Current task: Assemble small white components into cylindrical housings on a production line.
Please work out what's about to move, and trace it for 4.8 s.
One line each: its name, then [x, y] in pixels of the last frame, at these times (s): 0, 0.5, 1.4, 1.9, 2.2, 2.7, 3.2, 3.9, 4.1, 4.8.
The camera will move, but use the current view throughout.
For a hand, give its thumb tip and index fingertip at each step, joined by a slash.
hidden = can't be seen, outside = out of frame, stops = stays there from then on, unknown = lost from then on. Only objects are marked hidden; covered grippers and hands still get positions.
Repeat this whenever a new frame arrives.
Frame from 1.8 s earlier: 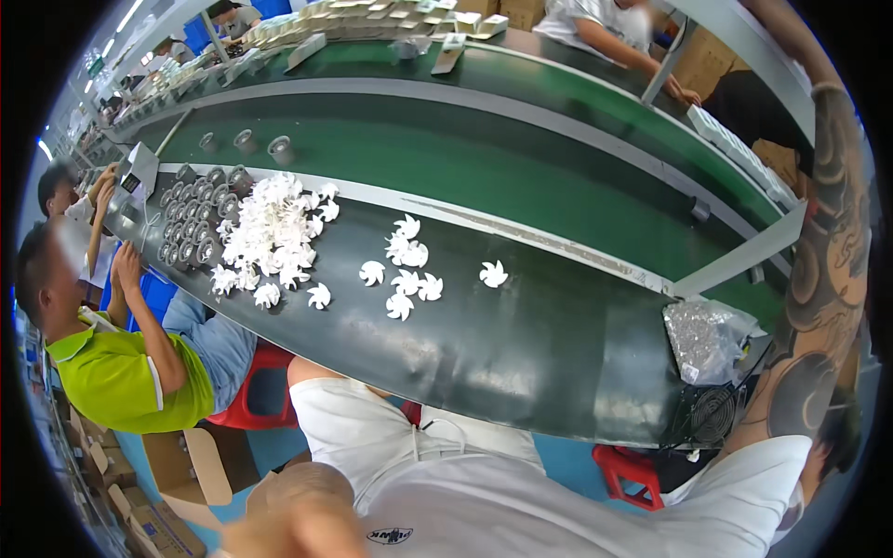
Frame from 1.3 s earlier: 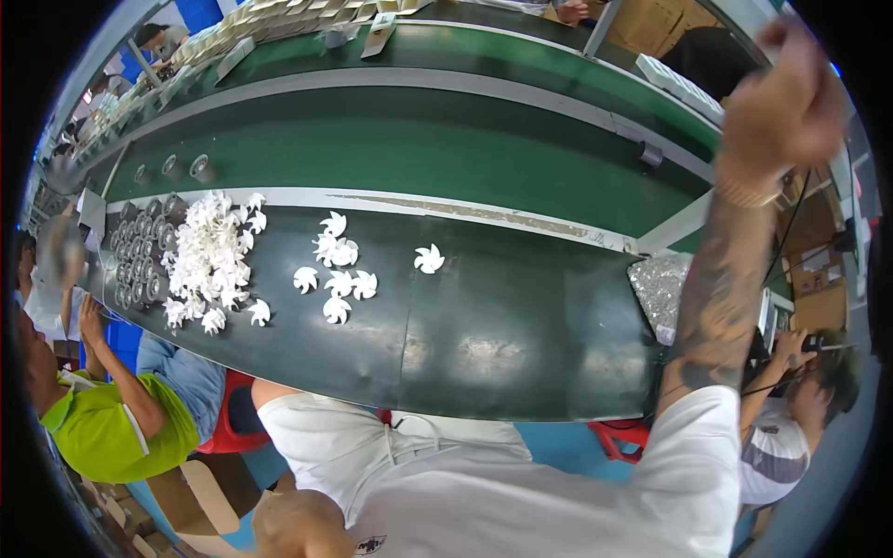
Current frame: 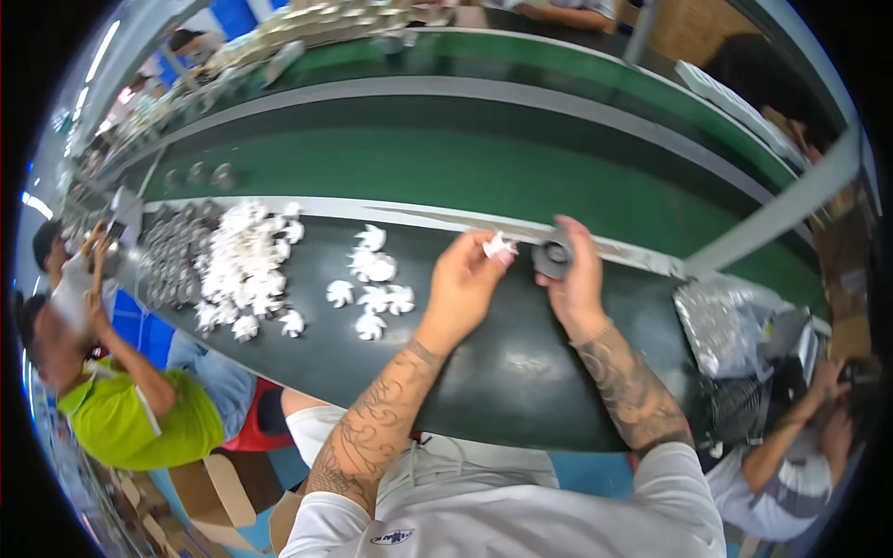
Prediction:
grey cylindrical housing: [554, 257] [545, 264] [535, 271] [533, 273] [534, 275] [537, 281] [540, 242] [542, 175] stops
white plastic fan impeller: [498, 247] [537, 273] [531, 278] [529, 276] [528, 281] [527, 289] hidden hidden hidden hidden
left hand: [507, 254]/[504, 240] [527, 281]/[535, 267] [520, 287]/[526, 272] [522, 284]/[511, 279] [526, 284]/[509, 273] [530, 294]/[526, 252] [514, 274]/[516, 254] [515, 268]/[515, 249] [520, 270]/[520, 251] [528, 274]/[528, 256]
right hand: [578, 227]/[560, 218] [565, 229]/[530, 236] [552, 233]/[522, 248] [547, 237]/[520, 253] [549, 238]/[521, 253] [543, 242]/[518, 252] [560, 175]/[576, 143] unknown

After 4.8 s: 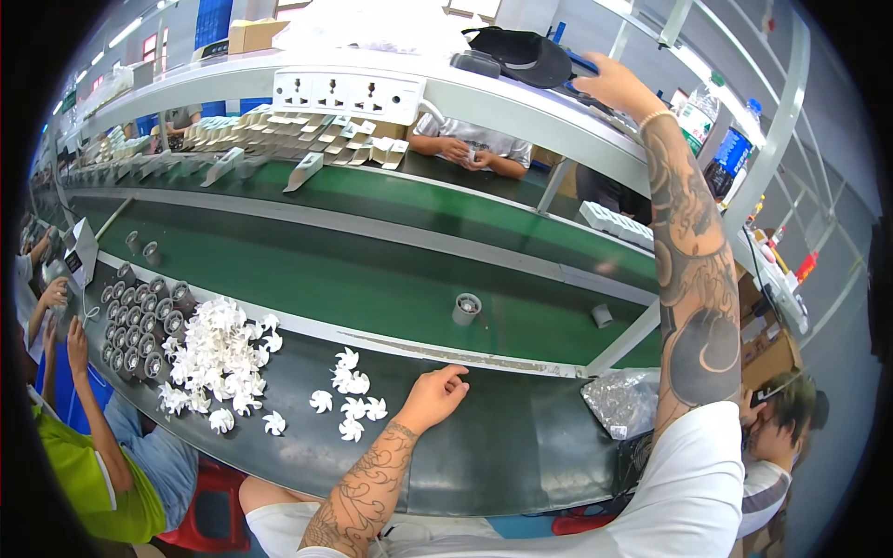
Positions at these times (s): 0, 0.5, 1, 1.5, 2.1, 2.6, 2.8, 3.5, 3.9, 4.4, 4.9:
grey cylindrical housing: [466, 308] [466, 308] [466, 308] [466, 308] [433, 325] [448, 344] [446, 309] [383, 290] stops
grey cylindrical housing: [601, 315] [601, 315] [601, 315] [601, 315] [601, 315] [601, 315] [601, 315] [489, 354] [462, 361] [454, 367] [448, 370]
white plastic fan impeller: [352, 430] [352, 430] [352, 430] [352, 430] [351, 431] [341, 433] [327, 436] [432, 371] [450, 369] stops
left hand: [465, 385]/[464, 372] [460, 388]/[459, 377] [470, 389]/[470, 376] [461, 382]/[461, 371] [360, 435]/[350, 414] [345, 444]/[329, 422] [328, 443]/[319, 422] [430, 380]/[426, 362] [440, 376]/[444, 362] [448, 380]/[451, 372] [447, 376]/[437, 374]
right hand: [572, 83]/[575, 76] [477, 76]/[491, 79] [492, 62]/[503, 77] [527, 101]/[536, 102] [447, 304]/[423, 314] [457, 339]/[456, 319] [456, 314]/[463, 290] [494, 328]/[480, 335] [473, 335]/[449, 341] [468, 341]/[442, 349] [465, 343]/[439, 354]

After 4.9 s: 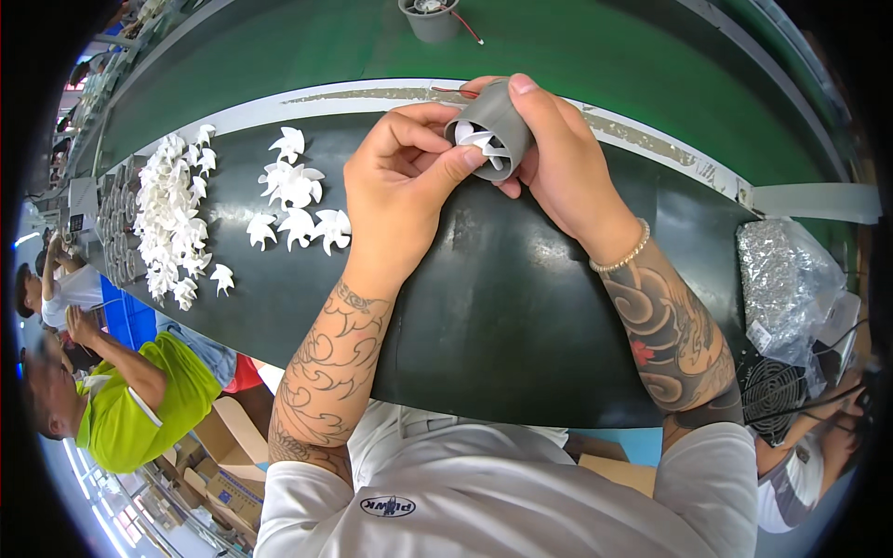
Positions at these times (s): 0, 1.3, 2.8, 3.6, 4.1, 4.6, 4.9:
grey cylindrical housing: [490, 133] [569, 44] stops
left hand: [475, 151]/[450, 148] [509, 147]/[504, 139] [524, 143]/[517, 136] unknown

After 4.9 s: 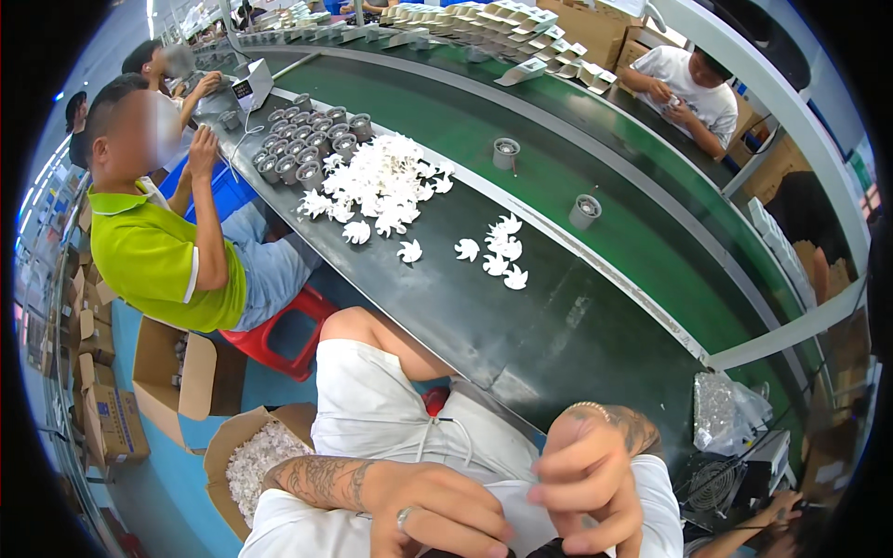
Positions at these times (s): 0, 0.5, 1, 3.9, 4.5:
left hand: outside outside outside [457, 332]/[458, 322] [498, 311]/[504, 285]
right hand: [583, 547]/outside [685, 466]/[744, 410] [653, 545]/[554, 542] [749, 364]/[764, 327] [709, 257]/[725, 230]

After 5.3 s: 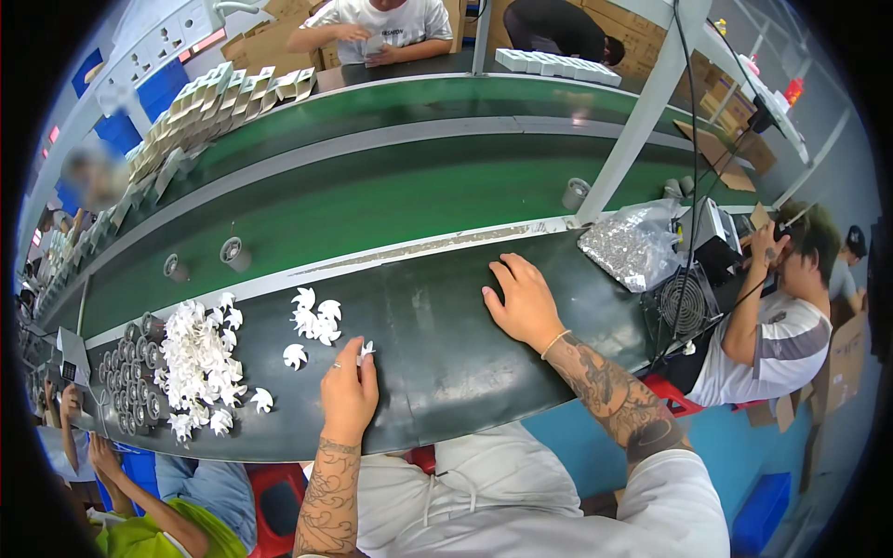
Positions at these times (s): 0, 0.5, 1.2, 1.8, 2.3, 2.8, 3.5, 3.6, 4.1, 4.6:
white plastic fan impeller: [366, 352] [352, 350] [339, 354] [352, 344] [348, 352] [353, 352] [337, 346] [333, 347] [304, 349] [330, 318]
left hand: [367, 356]/[360, 342] [358, 353]/[353, 348] [345, 354]/[338, 353] [359, 346]/[353, 345] [353, 352]/[349, 350] [357, 354]/[353, 351] [339, 351]/[338, 347] [335, 350]/[335, 347] [323, 346]/[319, 340] [297, 334]/[298, 331]
right hand: [491, 289]/[497, 264] [511, 216]/[518, 198] [482, 200]/[484, 197] [491, 201]/[489, 199] [690, 206]/[685, 206] [660, 226]/[657, 232] [502, 246]/[507, 204] [472, 223]/[482, 181] [453, 200]/[457, 193] [424, 211]/[417, 220]

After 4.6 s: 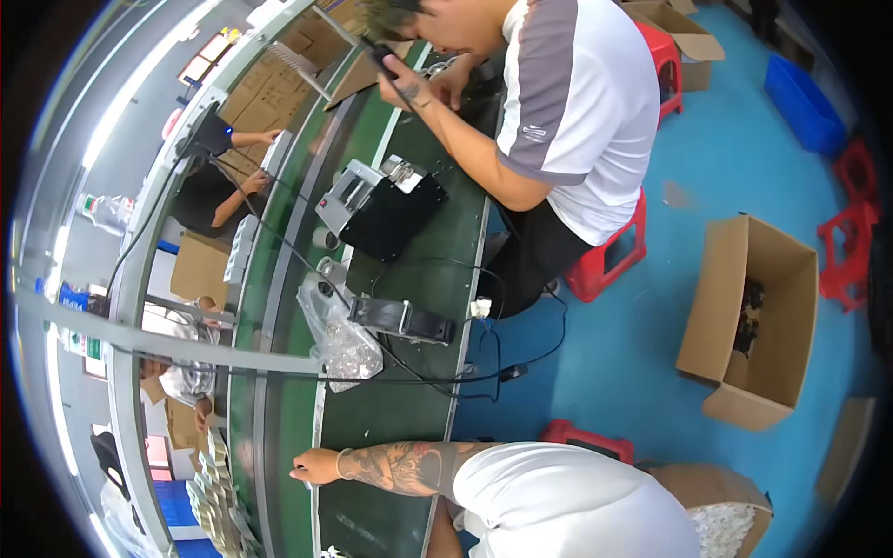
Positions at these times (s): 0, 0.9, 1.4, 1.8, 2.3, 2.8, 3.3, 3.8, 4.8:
grey cylindrical housing: hidden [322, 492] [323, 479] [327, 481] [330, 483] [319, 454] [302, 429] stops
grey cylindrical housing: hidden [325, 293] [325, 293] [325, 293] [325, 293] [325, 293] [325, 293] [323, 351] [331, 472]
white plastic fan impeller: [344, 544] [322, 504] [331, 490] [336, 484] [336, 486] hidden hidden hidden hidden
white plastic fan impeller: [323, 551] [323, 551] [323, 551] [323, 551] [323, 551] [323, 551] hidden hidden [312, 502]
left hand: outside/[351, 557] [325, 505]/[320, 499] [334, 493]/[327, 488] [339, 488]/[331, 484] [336, 487]/[333, 491] [319, 494]/[319, 495] [326, 518]/[320, 511] [331, 491]/[320, 492] [329, 490]/[324, 486]
right hand: [293, 475]/[303, 472] [308, 468]/[323, 485] [307, 454]/[319, 472] [309, 460]/[322, 473] [309, 468]/[325, 477] [310, 453]/[309, 444] [322, 422]/[297, 411] [317, 341]/[312, 325] [306, 463]/[317, 471]

